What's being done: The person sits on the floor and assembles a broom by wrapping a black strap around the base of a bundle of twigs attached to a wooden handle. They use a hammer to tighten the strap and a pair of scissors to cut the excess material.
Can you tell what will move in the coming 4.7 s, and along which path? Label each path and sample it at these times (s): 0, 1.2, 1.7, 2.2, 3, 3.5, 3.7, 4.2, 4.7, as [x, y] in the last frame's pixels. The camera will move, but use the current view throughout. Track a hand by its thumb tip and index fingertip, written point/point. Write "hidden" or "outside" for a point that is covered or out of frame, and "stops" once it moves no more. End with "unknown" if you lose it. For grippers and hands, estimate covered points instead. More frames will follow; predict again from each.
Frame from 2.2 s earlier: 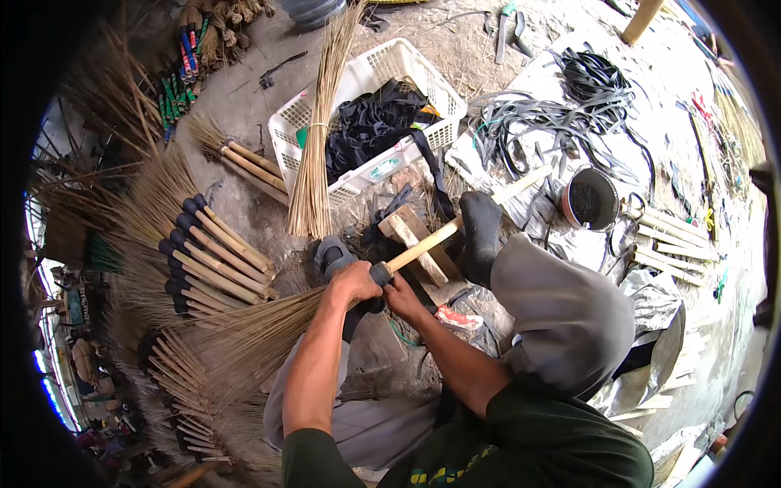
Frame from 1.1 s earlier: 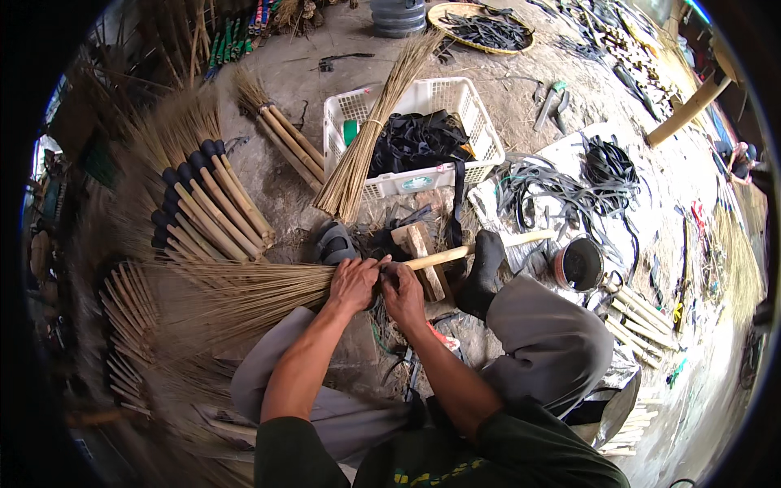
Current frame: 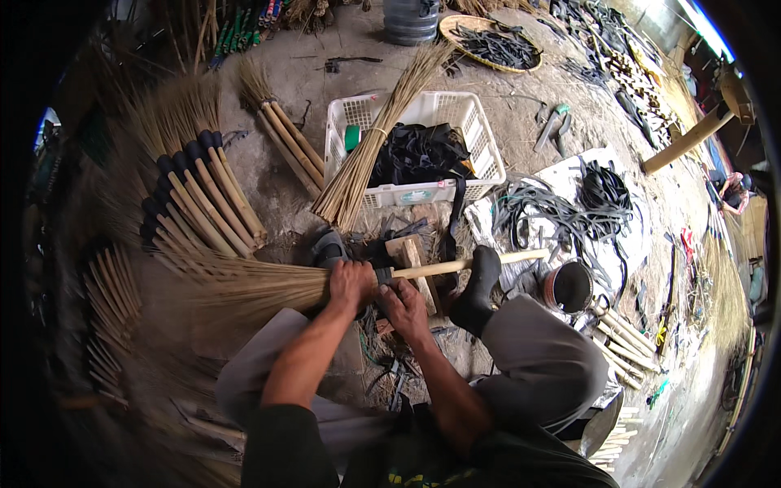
small thin metal tool: hidden [383, 363] [380, 342] hidden hidden hidden hidden [380, 313] [381, 305]
left hand: [368, 280]/[364, 273] [389, 366]/[376, 360] [379, 334]/[381, 340] [397, 384]/[413, 346] [537, 454]/[565, 418] [538, 451]/[561, 418] [538, 450]/[560, 418] [390, 323]/[377, 303] [373, 360]/[369, 358]
right hand: [385, 288]/[388, 288] [367, 266]/[372, 266] [384, 289]/[382, 295] [382, 290]/[378, 293] [384, 292]/[382, 296] stops

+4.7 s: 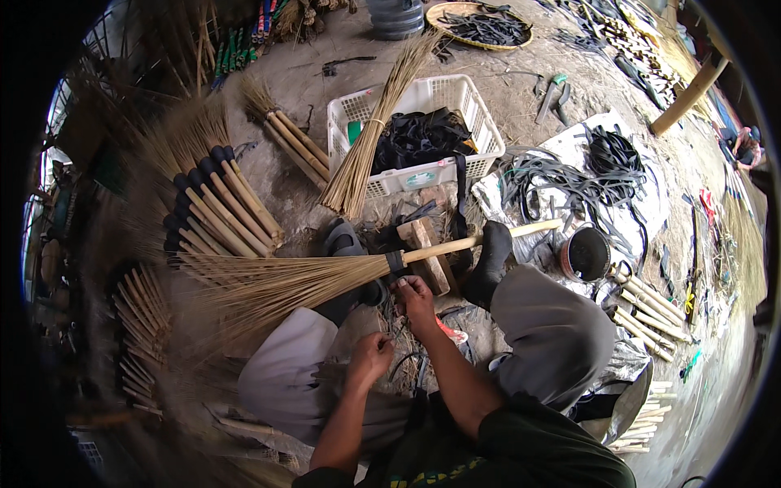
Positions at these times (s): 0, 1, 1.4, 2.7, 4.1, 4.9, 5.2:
small thin metal tool: [397, 288] [397, 288] [395, 281] [388, 245] [387, 253] stops
left hand: [392, 344]/[389, 343] [390, 278]/[392, 276] [383, 277]/[378, 255] [386, 270]/[374, 226] [386, 272]/[379, 253] stops
right hand: [401, 279]/[398, 283] [402, 292]/[400, 291] [399, 282]/[397, 283] [392, 249]/[391, 245] [396, 261]/[394, 257] stops

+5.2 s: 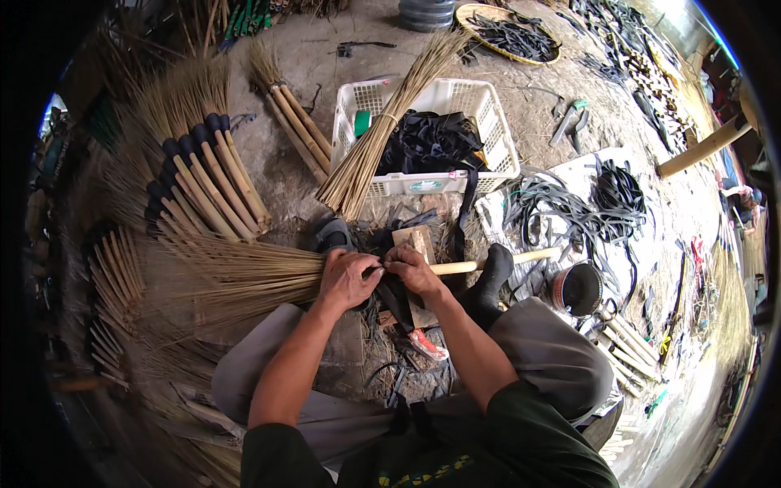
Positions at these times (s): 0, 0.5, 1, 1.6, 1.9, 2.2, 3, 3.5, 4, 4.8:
twig broom with wooden handle: [376, 271] [376, 272] [373, 276] [369, 272] [372, 271] [372, 270] [368, 271] [372, 272] [373, 269] [325, 251]
black binding strap: [388, 271] [392, 267] [386, 272] [378, 275] [383, 268] [383, 267] [385, 265] [387, 270] [386, 268] [342, 249]
small thin metal tool: [381, 265] [385, 251] [380, 245] [374, 238] [371, 235] [372, 231] [387, 230] [413, 264] [428, 287] hidden
left hand: [377, 274]/[375, 263] [380, 274]/[377, 266] [376, 272]/[373, 264] [374, 272]/[371, 266] [377, 271]/[372, 267] [377, 271]/[372, 267] [375, 270]/[370, 264] [380, 278]/[374, 255] [378, 280]/[374, 251] [327, 279]/[320, 244]
right hand: [387, 267]/[387, 264] [393, 252]/[390, 255] [371, 242]/[369, 241] [364, 262]/[366, 258] [374, 242]/[371, 238] [379, 239]/[375, 234] [391, 233]/[389, 224] [412, 265]/[416, 261] [421, 288]/[427, 281] [395, 343]/[418, 331]

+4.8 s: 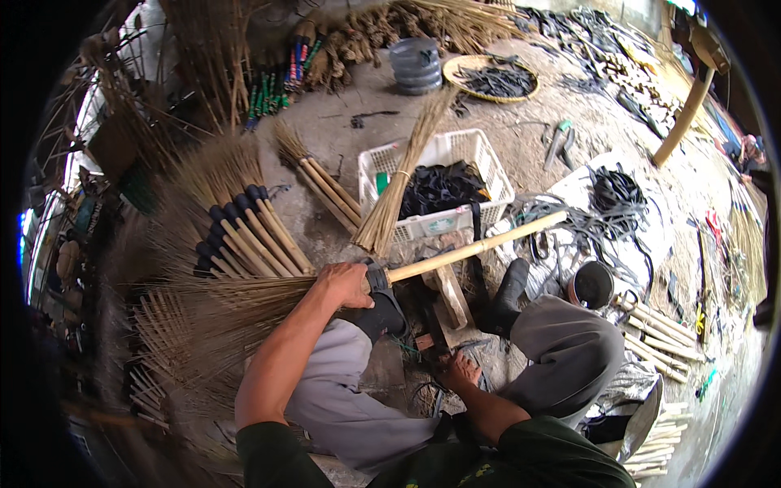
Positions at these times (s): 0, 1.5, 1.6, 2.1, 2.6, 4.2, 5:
twig broom with wooden handle: [364, 282] [356, 299] [353, 303] [359, 302] stops
black binding strap: [377, 279] [366, 292] [364, 297] [371, 296] stops
machete with red handle: [438, 342] [398, 325] [412, 311] [399, 325] [428, 316] [397, 328] [403, 325]
left hand: [367, 303]/[359, 278] [364, 321]/[353, 291] [365, 321]/[354, 300] [365, 319]/[354, 304] [357, 310]/[348, 298] [362, 311]/[355, 296] [357, 309]/[354, 299]
right hand: [434, 368]/[455, 357] [399, 370]/[403, 369] [415, 344]/[413, 345] [409, 354]/[416, 348] [417, 331]/[426, 306] [400, 359]/[406, 317] [411, 348]/[416, 305]

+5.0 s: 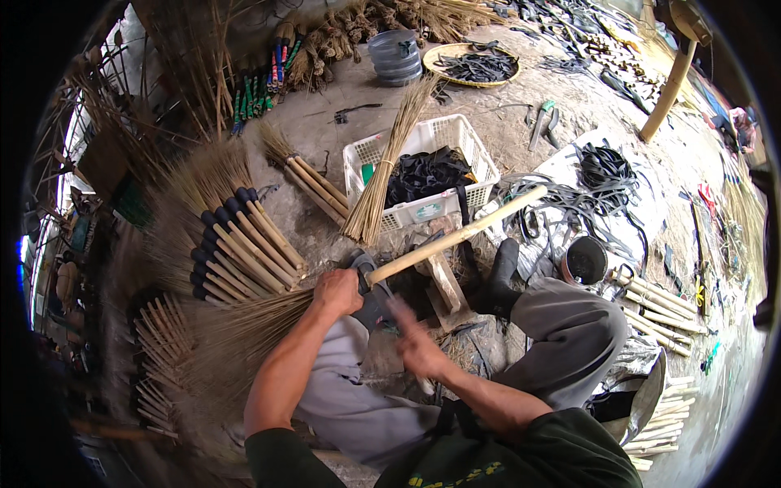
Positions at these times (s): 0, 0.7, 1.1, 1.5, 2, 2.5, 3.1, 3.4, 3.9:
machete with red handle: [394, 311] [378, 314] [385, 312] [397, 307] [374, 309] [392, 311] [391, 306] [395, 292] [387, 303]
right hand: [404, 333]/[406, 290] [390, 346]/[384, 302] [392, 341]/[391, 296] [391, 331]/[401, 291] [383, 340]/[385, 295] [384, 337]/[389, 297] [395, 337]/[391, 324] [397, 326]/[401, 329] [394, 331]/[401, 336]

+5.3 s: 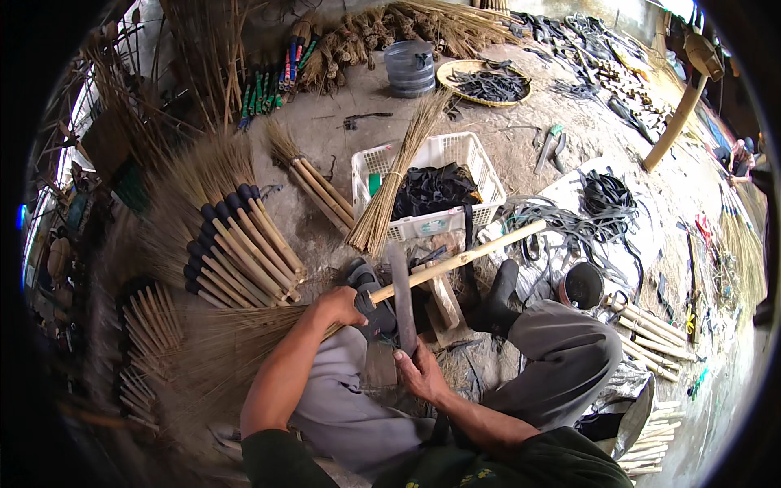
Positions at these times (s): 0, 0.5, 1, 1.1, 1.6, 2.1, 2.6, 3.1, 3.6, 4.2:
twig broom with wooden handle: [353, 305] [349, 303] [343, 305] [346, 304] [336, 301] [309, 287] [313, 241] [339, 245] [326, 261] [326, 275]
black binding strap: [364, 301] [360, 300] [353, 300] [356, 298] [346, 295] [323, 288] [323, 251] [349, 257] [336, 272] [336, 284]
machete with red handle: [405, 320] [391, 330] [401, 322] [393, 326] [445, 352] [418, 430] [418, 430] [418, 430] [418, 430] hidden
left hand: [367, 323]/[350, 307] [355, 321]/[342, 300] [354, 323]/[334, 292] [355, 322]/[337, 292] [348, 310]/[349, 279] [311, 301]/[316, 264] [281, 243]/[293, 233] [328, 218]/[330, 215] [304, 240]/[316, 231] [318, 247]/[319, 250]
right hand: [397, 351]/[401, 351] [390, 355]/[404, 356] [390, 350]/[397, 351] [390, 350]/[398, 349] [431, 365]/[446, 363] [432, 296]/[443, 280] [389, 352]/[406, 357] [407, 349]/[408, 352] [405, 354]/[415, 347] [399, 359]/[410, 351]

